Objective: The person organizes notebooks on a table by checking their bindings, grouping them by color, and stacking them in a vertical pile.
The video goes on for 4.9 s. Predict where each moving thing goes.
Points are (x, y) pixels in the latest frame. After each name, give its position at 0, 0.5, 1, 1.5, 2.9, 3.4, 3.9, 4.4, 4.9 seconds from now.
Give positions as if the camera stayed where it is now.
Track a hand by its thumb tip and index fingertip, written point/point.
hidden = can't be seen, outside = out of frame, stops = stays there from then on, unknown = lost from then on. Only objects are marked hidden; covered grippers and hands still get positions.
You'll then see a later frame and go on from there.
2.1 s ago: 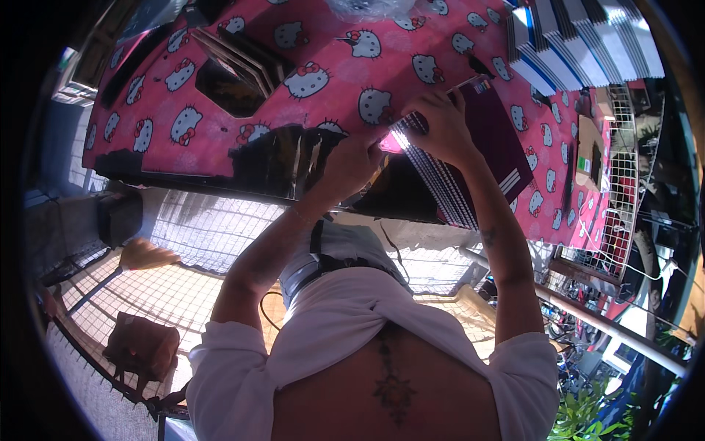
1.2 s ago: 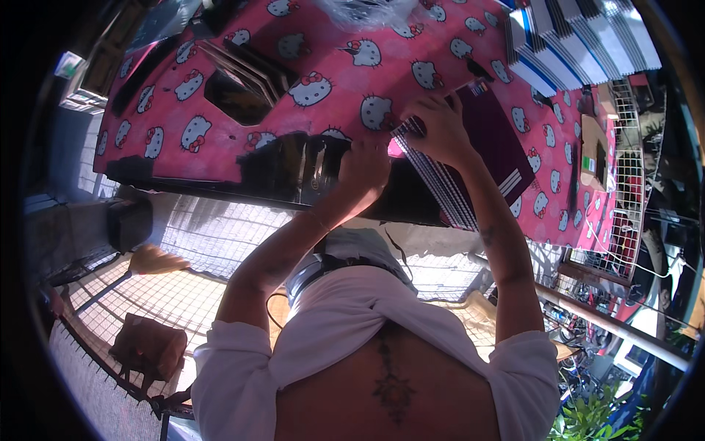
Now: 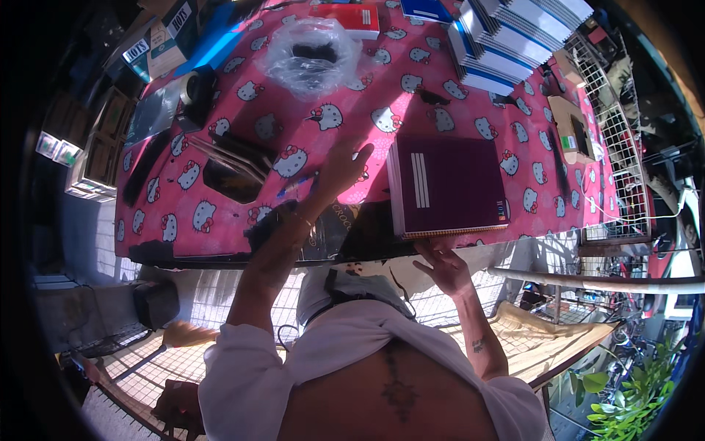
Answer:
blue-handled pliers: (298, 185) (296, 197) (366, 203) (367, 202) (367, 199) (370, 202) (370, 203) (371, 204) (369, 211)
stack of purple-and-blue spiral notebooks: (449, 184) (438, 162) (449, 152) stops
stack of purple, orange and blue spiral notebooks: (446, 234) (412, 208) stops
left hand: (366, 146)/(360, 136) (304, 194)/(299, 184) (372, 179)/(379, 181) (375, 173)/(379, 180) (376, 179)/(381, 193) (377, 180)/(384, 192) (375, 181)/(382, 195) (376, 183)/(381, 186) (378, 189)/(383, 195)
right hand: (443, 252)/(436, 246) (400, 206)/(394, 198) (362, 143)/(358, 136) (362, 147)/(363, 143) (359, 152)/(366, 142) (363, 160)/(367, 148) (361, 159)/(367, 149) stops

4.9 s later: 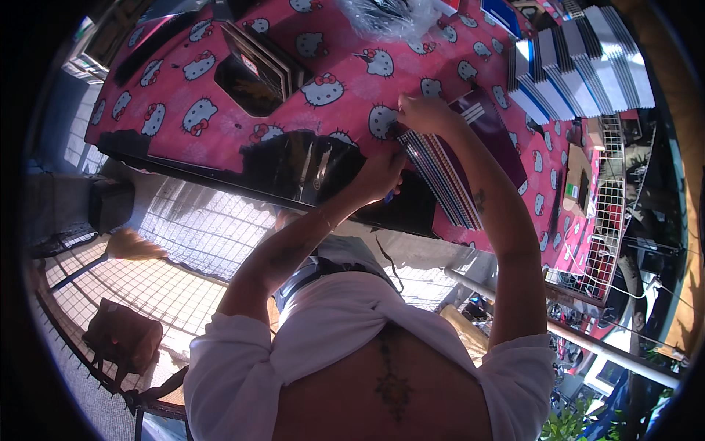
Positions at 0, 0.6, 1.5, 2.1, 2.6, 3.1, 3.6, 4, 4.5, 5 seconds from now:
blue-handled pliers: (395, 174) (398, 164) (395, 178) (395, 180) (392, 183) (394, 177) (366, 194) (306, 153) (344, 138) (393, 161)
left hand: (407, 156)/(405, 164) (405, 151)/(404, 164) (405, 156)/(404, 164) (400, 149)/(401, 157) (401, 149)/(400, 160) (403, 141)/(403, 158) (382, 166)/(378, 178) (308, 157)/(307, 165) (345, 142)/(349, 137) (394, 140)/(400, 147)
right hand: (399, 115)/(406, 111) (397, 128)/(403, 115) (394, 126)/(402, 118) (394, 123)/(392, 120) (395, 122)/(394, 121) (393, 123)/(392, 120) (379, 63)/(378, 66) outside (436, 65)/(441, 28) (420, 141)/(419, 116)

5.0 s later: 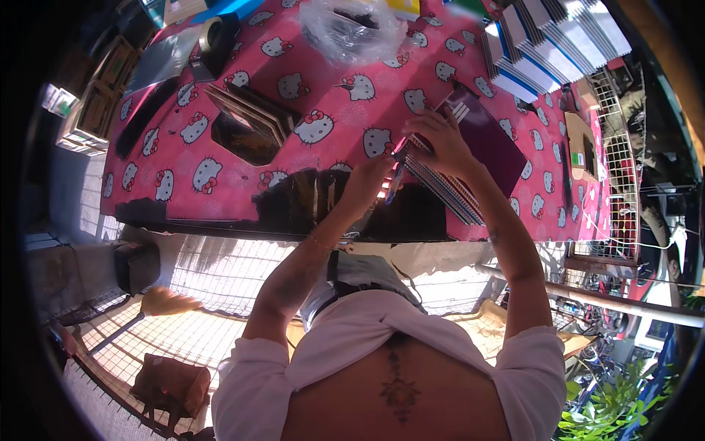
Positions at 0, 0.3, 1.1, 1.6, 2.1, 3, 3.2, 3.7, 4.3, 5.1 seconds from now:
blue-handled pliers: (393, 179) (389, 164) (394, 186) (393, 189) (392, 189) (389, 188) (389, 175) (388, 190) stops
left hand: (389, 159)/(398, 164) (393, 162)/(396, 162) (386, 168)/(394, 171) (388, 171)/(393, 180) (386, 168)/(390, 175) (386, 170)/(389, 173) (386, 174)/(383, 176) (382, 170)/(387, 181) (388, 173)/(388, 179) (383, 167)/(386, 178)

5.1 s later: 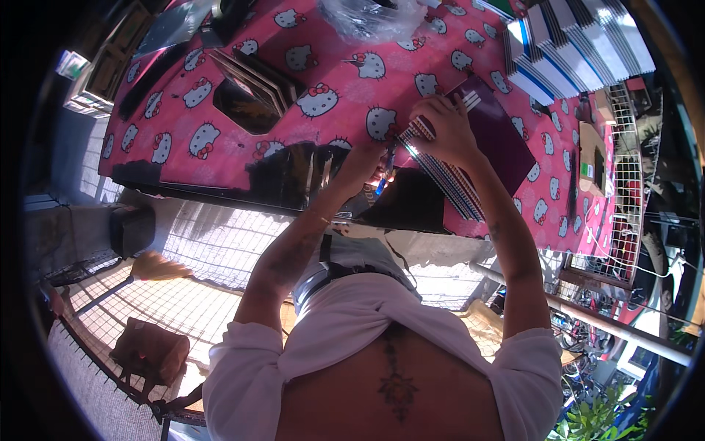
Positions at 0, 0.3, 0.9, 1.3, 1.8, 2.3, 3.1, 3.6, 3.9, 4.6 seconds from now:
blue-handled pliers: (387, 171) (389, 149) (390, 154) (379, 172) (386, 168) (361, 143) (323, 107) stops
stack of purple-and-blue spiral notebooks: (481, 142) (478, 139) (481, 137) (481, 137) (481, 137) (481, 137) (480, 142) (489, 130) (487, 147) (473, 149)
stack of purple, orange and blue spiral notebooks: (439, 187) (439, 187) (439, 187) (439, 187) (439, 187) (439, 187) (453, 190) (444, 171) stops
left hand: (383, 149)/(385, 161) (382, 150)/(382, 156) (395, 154)/(390, 148) (388, 148)/(385, 150) (391, 141)/(392, 153) (398, 148)/(389, 145) (441, 173)/(482, 159) (473, 146)/(513, 137) (452, 169)/(494, 160) (419, 199)/(463, 181)
right hand: (418, 140)/(417, 117) (407, 137)/(403, 119) (406, 134)/(407, 131) (416, 134)/(412, 125) (417, 137)/(411, 122) (410, 124)/(406, 112) (498, 125)/(505, 121) (522, 120)/(505, 125) (544, 175)/(529, 159) (513, 158)/(513, 164)

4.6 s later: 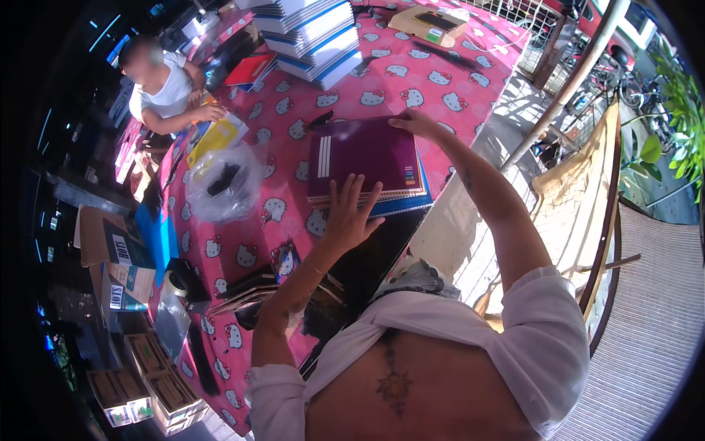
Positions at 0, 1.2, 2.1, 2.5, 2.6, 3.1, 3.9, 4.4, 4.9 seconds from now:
stack of purple-and-blue spiral notebooks: (366, 159) (358, 158) (448, 92) (441, 87) (441, 89) (428, 86) (382, 91) (383, 76) (383, 76)
stack of purple, orange and blue spiral notebooks: (391, 205) (391, 205) (391, 205) (391, 205) (391, 205) (391, 205) (391, 205) (371, 189) (384, 198)
left hand: (385, 224)/(381, 185) (354, 194)/(351, 153) (424, 100)/(411, 83) (425, 98)/(406, 83) (427, 96)/(409, 81) (413, 88)/(403, 85) (354, 93)/(331, 94) (416, 245)/(408, 222) (408, 242)/(403, 213)
right hand: (388, 121)/(398, 119) (410, 116)/(405, 127) (480, 89)/(472, 75) (469, 86)/(469, 66) (463, 84)/(467, 66) (446, 64)/(446, 56) (379, 65)/(386, 55) (361, 156)/(351, 141) (388, 137)/(382, 163)

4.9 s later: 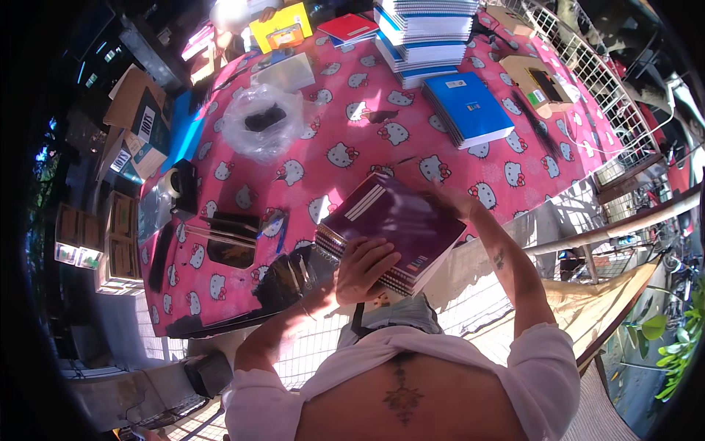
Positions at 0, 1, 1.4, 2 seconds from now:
stack of purple, orange and blue spiral notebooks: (390, 229) (435, 213) (473, 127) (470, 102)
left hand: (386, 281)/(396, 255) (422, 242)/(422, 171) (459, 132)/(430, 90) (454, 95)/(438, 105)
right hand: (431, 174)/(413, 190) (439, 234)/(461, 186) (545, 154)/(531, 123) (506, 94)/(500, 95)

